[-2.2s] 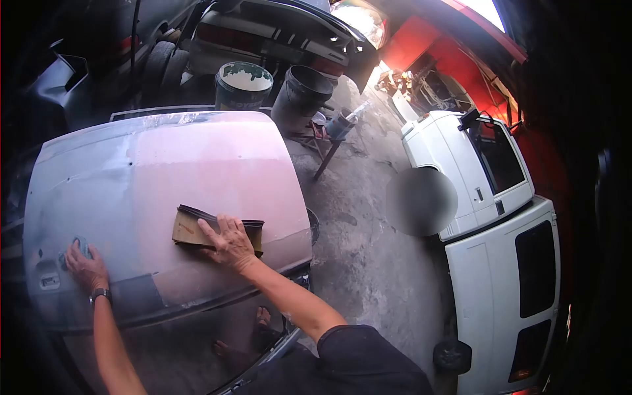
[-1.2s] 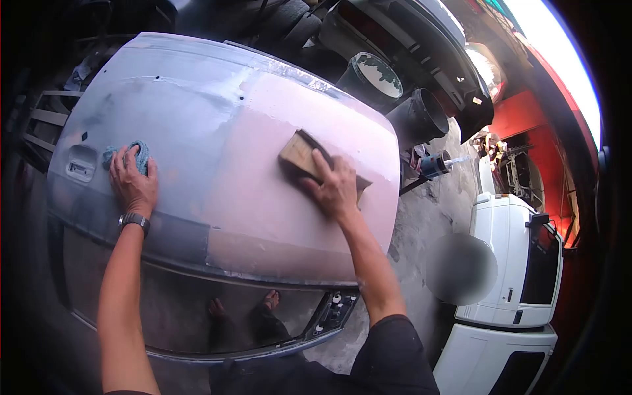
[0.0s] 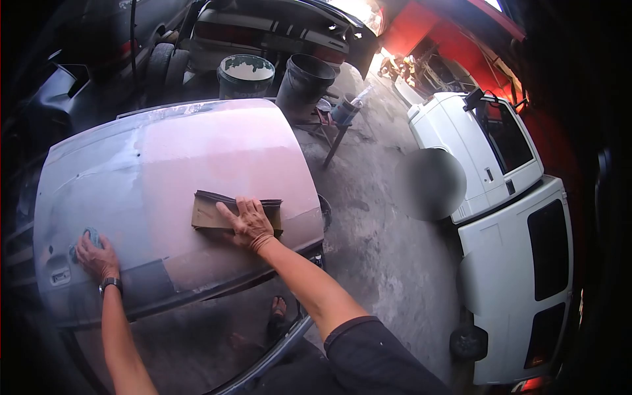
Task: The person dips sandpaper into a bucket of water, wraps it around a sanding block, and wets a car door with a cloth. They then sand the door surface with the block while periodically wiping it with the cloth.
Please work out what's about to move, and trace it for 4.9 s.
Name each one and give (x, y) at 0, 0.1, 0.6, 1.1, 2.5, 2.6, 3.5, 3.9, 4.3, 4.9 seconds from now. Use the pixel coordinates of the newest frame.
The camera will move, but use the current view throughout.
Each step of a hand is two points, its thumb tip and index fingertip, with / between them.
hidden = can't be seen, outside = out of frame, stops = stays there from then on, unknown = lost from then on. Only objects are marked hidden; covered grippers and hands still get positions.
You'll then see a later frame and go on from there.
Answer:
sanding block wrapped in brown sandpaper: (237, 215) (237, 215) (237, 215) (237, 213) (237, 214) (237, 214) (234, 210) (232, 208) (205, 127) (205, 144)
right hand: (225, 235)/(219, 203) (225, 233)/(219, 202) (227, 235)/(222, 203) (234, 225)/(222, 199) unknown

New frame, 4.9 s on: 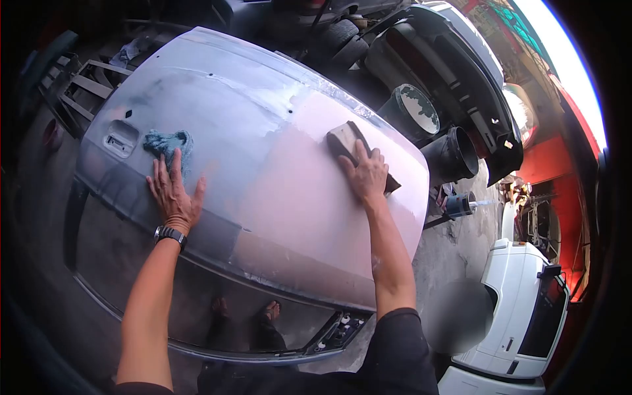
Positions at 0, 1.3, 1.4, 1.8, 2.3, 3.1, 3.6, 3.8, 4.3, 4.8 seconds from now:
sanding block wrapped in brown sandpaper: (362, 159) (352, 176) (362, 139) (316, 234) (321, 169) (305, 227) (325, 155) (303, 235) (313, 173) (334, 124)
right hand: (341, 162)/(359, 145) (330, 182)/(349, 159) (339, 139)/(357, 127) (299, 241)/(313, 209) (296, 171)/(318, 149) (289, 232)/(302, 199) (303, 161)/(321, 136) (290, 247)/(297, 210) (290, 179)/(309, 151) (309, 121)/(328, 108)

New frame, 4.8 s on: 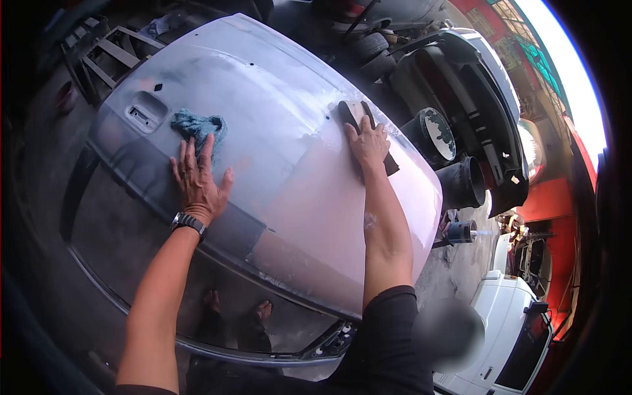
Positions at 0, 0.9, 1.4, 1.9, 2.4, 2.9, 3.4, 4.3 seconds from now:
sanding block wrapped in brown sandpaper: (368, 138) (341, 196) (360, 140) (353, 144) (334, 225) (355, 202) (376, 144) (329, 250)
right hand: (345, 131)/(364, 121) (321, 200)/(342, 172) (340, 131)/(359, 119) (339, 139)/(353, 121) (322, 227)/(334, 197) (336, 206)/(352, 179) (363, 139)/(376, 127) (309, 254)/(332, 226)

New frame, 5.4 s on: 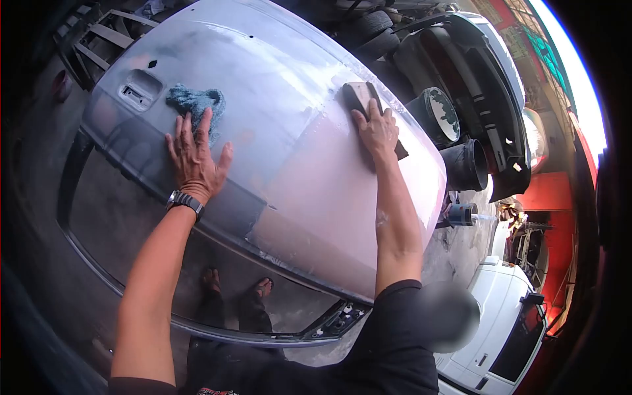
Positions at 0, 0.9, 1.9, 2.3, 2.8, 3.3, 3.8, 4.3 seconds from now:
sanding block wrapped in brown sandpaper: (374, 122) (350, 195) (393, 110) (379, 180) (389, 155) (363, 210) (362, 205) (365, 205)
right hand: (353, 117)/(373, 103) (335, 201)/(355, 170) (381, 104)/(391, 92) (367, 183)/(381, 157) (376, 150)/(390, 134) (340, 207)/(366, 183) (346, 206)/(370, 188) (346, 204)/(369, 187)

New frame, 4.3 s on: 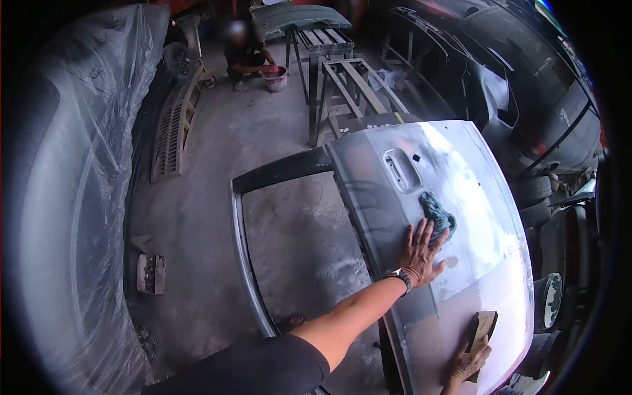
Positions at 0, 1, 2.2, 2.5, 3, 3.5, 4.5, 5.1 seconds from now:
sanding block wrapped in brown sandpaper: (479, 346) (508, 316) (485, 334) (500, 319) (471, 349) (511, 320) (511, 320) (491, 330)
right hand: (470, 339)/(488, 335) (508, 306)/(519, 305) (474, 327)/(495, 324) (488, 316)/(506, 311) (457, 344)/(484, 336) (501, 314)/(516, 310) (500, 318)/(516, 312) (478, 325)/(500, 320)

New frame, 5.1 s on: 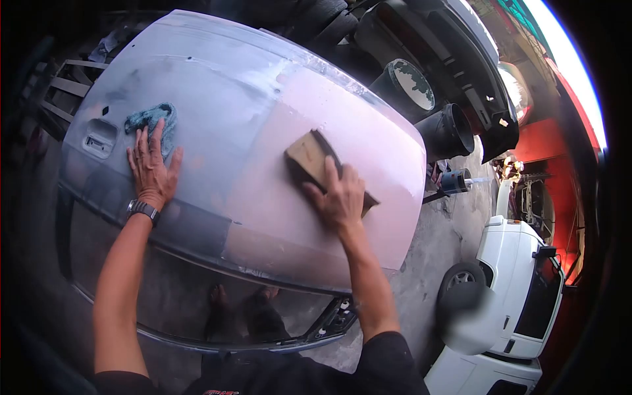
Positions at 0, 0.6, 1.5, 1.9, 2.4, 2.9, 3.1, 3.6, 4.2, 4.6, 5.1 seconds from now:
sanding block wrapped in brown sandpaper: (330, 175) (314, 208) (365, 114) (319, 224) (334, 159) (336, 106) (300, 177) (318, 106) (323, 94) (303, 169) (300, 177)
right hand: (307, 184)/(331, 156) (290, 211)/(317, 184) (343, 108)/(359, 98) (297, 228)/(324, 198) (312, 168)/(335, 143) (311, 102)/(332, 92) (277, 186)/(299, 154) (292, 104)/(315, 91) (298, 88)/(319, 81) (292, 188)/(300, 148) (283, 183)/(286, 149)

